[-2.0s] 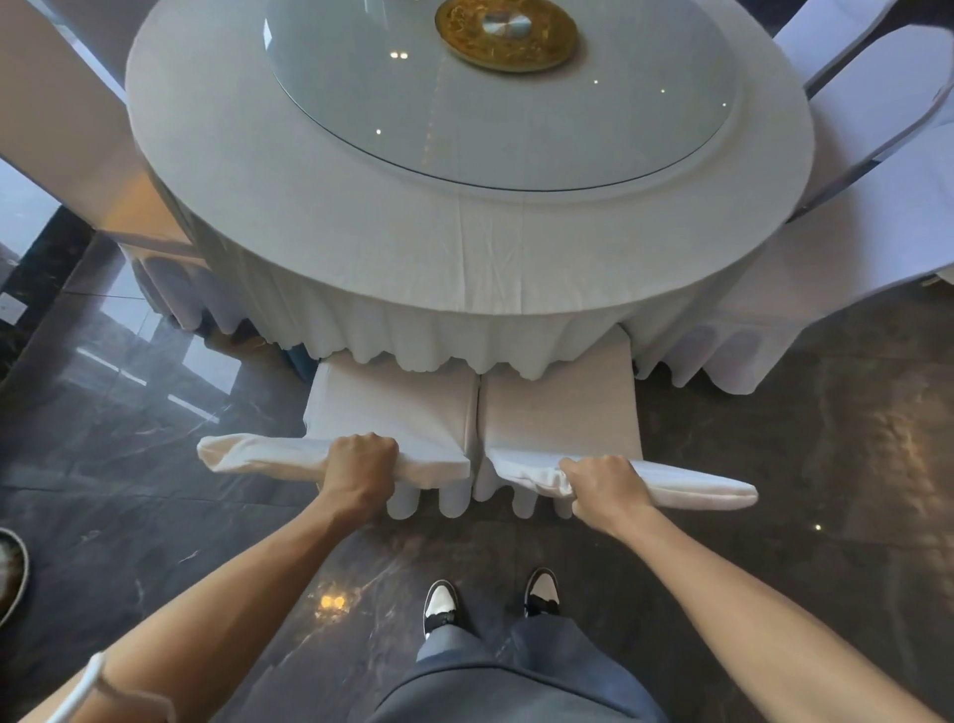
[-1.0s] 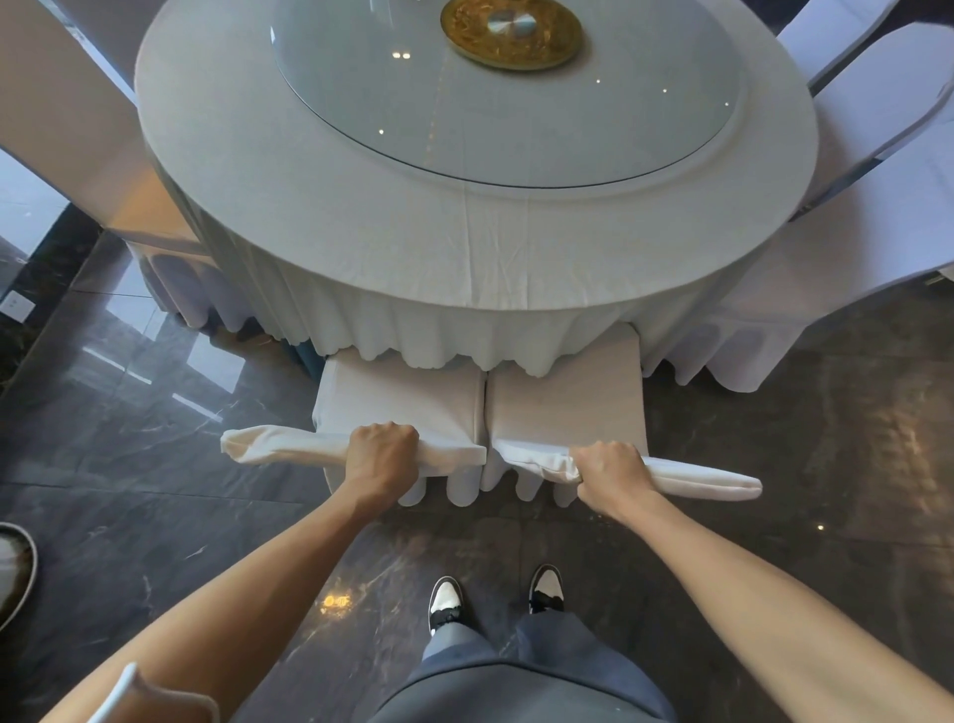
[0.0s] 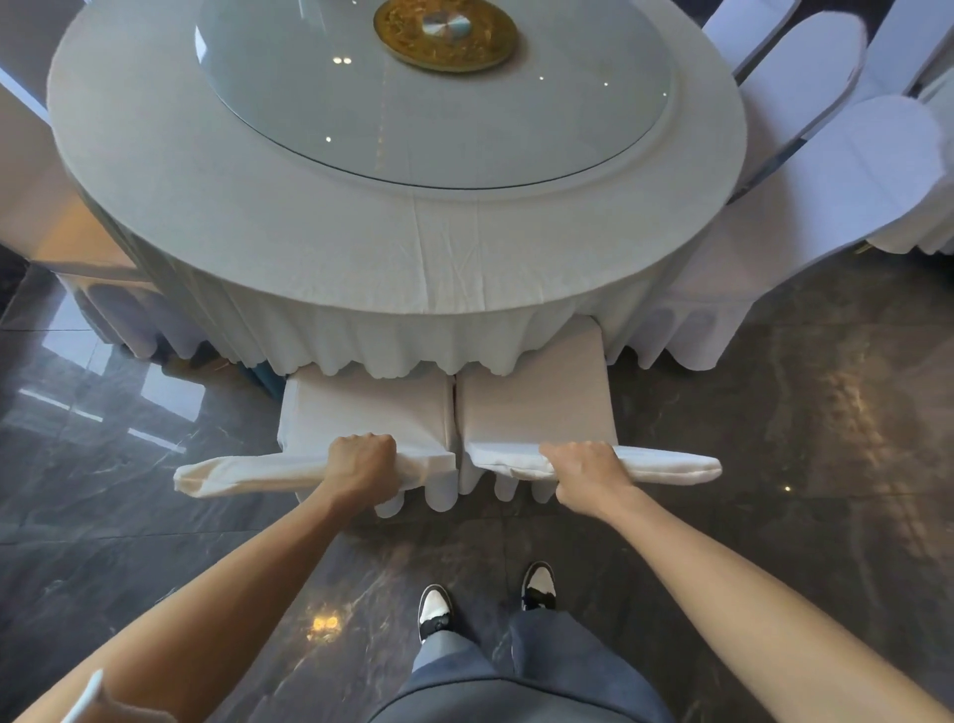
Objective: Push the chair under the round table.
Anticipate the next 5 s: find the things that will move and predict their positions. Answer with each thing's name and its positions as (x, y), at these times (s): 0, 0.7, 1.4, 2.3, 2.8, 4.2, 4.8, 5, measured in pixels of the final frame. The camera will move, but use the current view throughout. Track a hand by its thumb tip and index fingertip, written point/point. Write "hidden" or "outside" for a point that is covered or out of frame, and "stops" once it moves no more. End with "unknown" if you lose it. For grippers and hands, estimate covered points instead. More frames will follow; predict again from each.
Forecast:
white covered chair: (355, 432) (514, 413) hidden hidden hidden hidden hidden hidden
white covered chair: (549, 425) (526, 449) (526, 449) hidden hidden hidden hidden hidden
white covered chair: (783, 231) (783, 231) (783, 231) (783, 231) (764, 234) (727, 271) stops
left hand: (390, 473)/(383, 466) (717, 396)/(701, 370) (909, 236)/(878, 227) outside/(914, 88) (900, 102)/(890, 104) (889, 44)/(860, 50) (844, 10)/(837, 15) (840, 10)/(832, 14)
right hand: (570, 478)/(554, 463) (810, 433)/(799, 434) outside/(935, 248) outside (897, 48)/(874, 35) (865, 36)/(851, 36) outside outside

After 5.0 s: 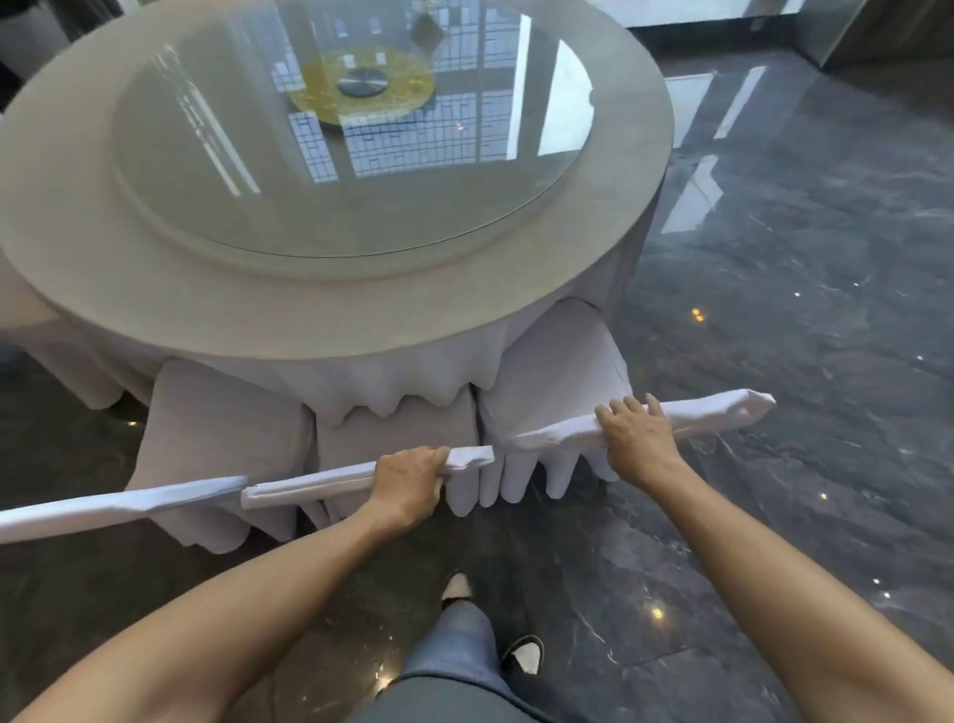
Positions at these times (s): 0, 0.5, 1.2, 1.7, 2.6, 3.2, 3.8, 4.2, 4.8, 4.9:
white covered chair: (574, 400) (591, 394) (488, 458) (488, 458) hidden hidden hidden hidden hidden hidden
left hand: (445, 470)/(444, 461) (529, 419)/(516, 414) (722, 263)/(681, 256) (759, 138)/(726, 146) outside outside outside outside outside outside
right hand: (625, 443)/(608, 426) (618, 441)/(620, 430) (811, 268)/(795, 265) (817, 138)/(795, 133) outside outside outside outside outside outside

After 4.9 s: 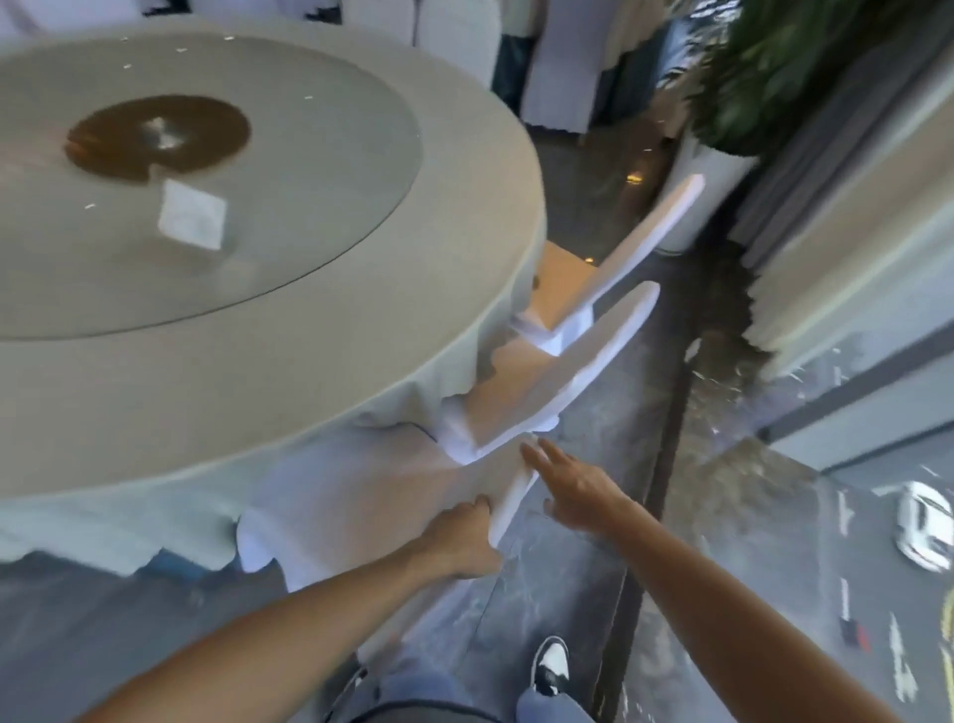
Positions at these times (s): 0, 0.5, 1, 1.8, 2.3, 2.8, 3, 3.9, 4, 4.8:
white covered chair: (529, 388) (529, 388) (542, 376) (558, 350) (565, 342) (580, 335) (594, 315) (614, 285) (614, 283) (627, 266)
white covered chair: (589, 276) (589, 276) (589, 276) (589, 276) (589, 276) (589, 276) (589, 276) (607, 251) (607, 247) (609, 232)
left hand: (502, 553)/(484, 519) (481, 524)/(471, 480) (503, 485)/(488, 467) (529, 464)/(518, 443) (531, 463)/(519, 447) (542, 415)/(534, 404) (578, 368)/(548, 351) (627, 298)/(615, 298) (627, 299)/(617, 297) (633, 275)/(628, 280)
right hand: (550, 502)/(530, 442) (513, 466)/(506, 451) (584, 405)/(552, 374) (596, 332)/(588, 331) (616, 339)/(605, 335) (626, 317)/(609, 281) (642, 288)/(624, 252) (666, 215)/(661, 219) (667, 212)/(663, 217) (663, 200)/(656, 204)

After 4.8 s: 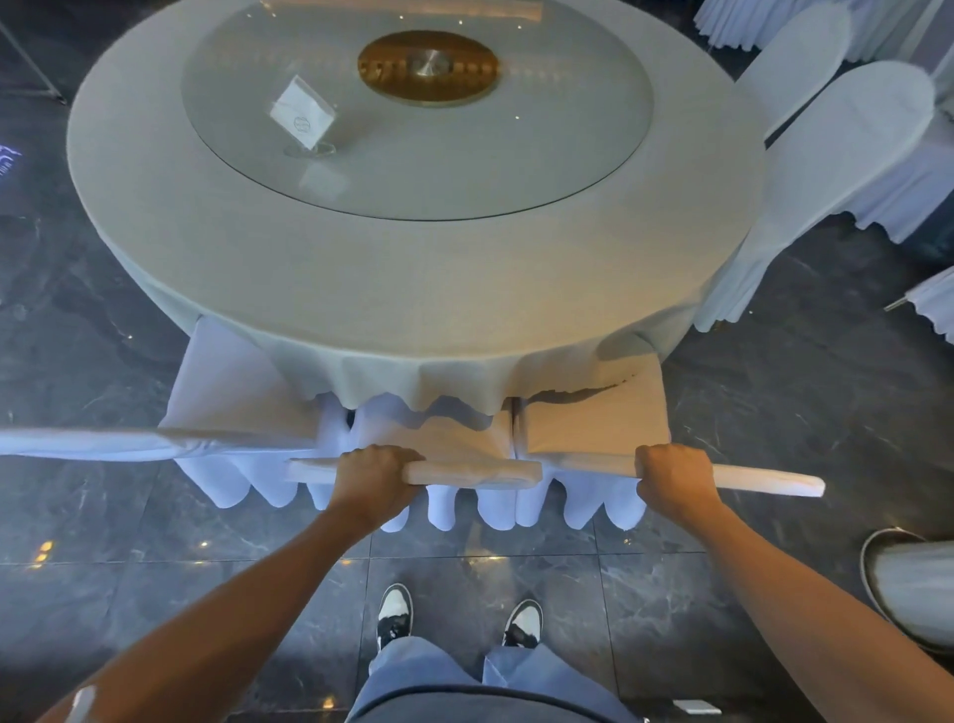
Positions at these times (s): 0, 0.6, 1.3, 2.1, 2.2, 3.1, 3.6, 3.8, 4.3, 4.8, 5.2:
white covered chair: (238, 420) (238, 420) (238, 420) (238, 420) (238, 420) (238, 420) (238, 420) (238, 415) (242, 414) (252, 437) (254, 442)
left hand: (417, 469)/(419, 470) (420, 457)/(418, 462) (430, 446)/(422, 450) (511, 457)/(516, 445) (516, 455)/(516, 448) (511, 458)/(511, 446) (326, 474)/(328, 446) (215, 461)/(222, 422) (139, 456)/(157, 449) (161, 474)/(186, 469) (170, 482)/(194, 472)
right hand: (653, 476)/(646, 471) (683, 479)/(678, 477) (678, 475)/(674, 479) (635, 483)/(631, 464) (633, 479)/(630, 467) (599, 474)/(599, 462) (356, 454)/(378, 435) (328, 482)/(351, 462) (326, 465)/(340, 458) stops

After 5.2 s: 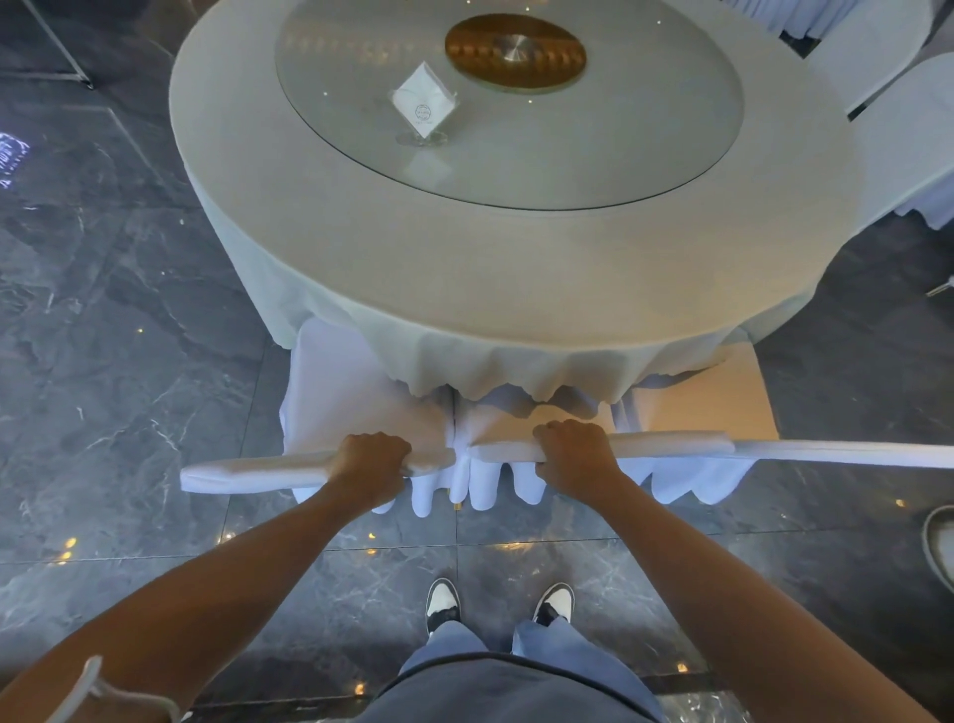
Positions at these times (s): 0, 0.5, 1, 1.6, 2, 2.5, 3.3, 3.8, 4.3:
white covered chair: (902, 146) (902, 146) (902, 146) (902, 146) (902, 146) (902, 146) (902, 146) (902, 146) (885, 156)
white covered chair: (715, 425) (715, 425) (742, 422) (739, 427) (761, 447) stops
left hand: (387, 472)/(399, 462) (488, 423)/(500, 427) (683, 420)/(660, 438) (795, 432)/(765, 434) (870, 433)/(836, 433) outside/(940, 387) outside outside outside
right hand: (540, 455)/(546, 441) (675, 474)/(694, 422) (844, 467)/(841, 445) (879, 469)/(857, 452) outside outside outside outside outside

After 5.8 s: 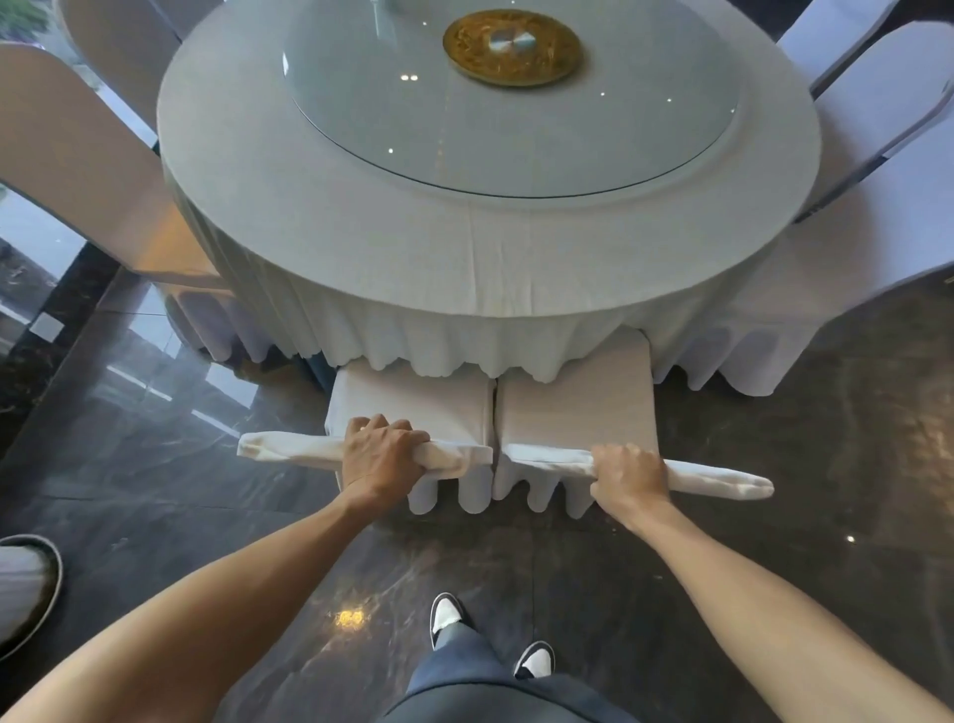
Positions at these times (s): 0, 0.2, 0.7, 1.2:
right hand: (608, 483)/(603, 471) (612, 474)/(604, 463) (627, 470)/(621, 459) (629, 468)/(620, 456)

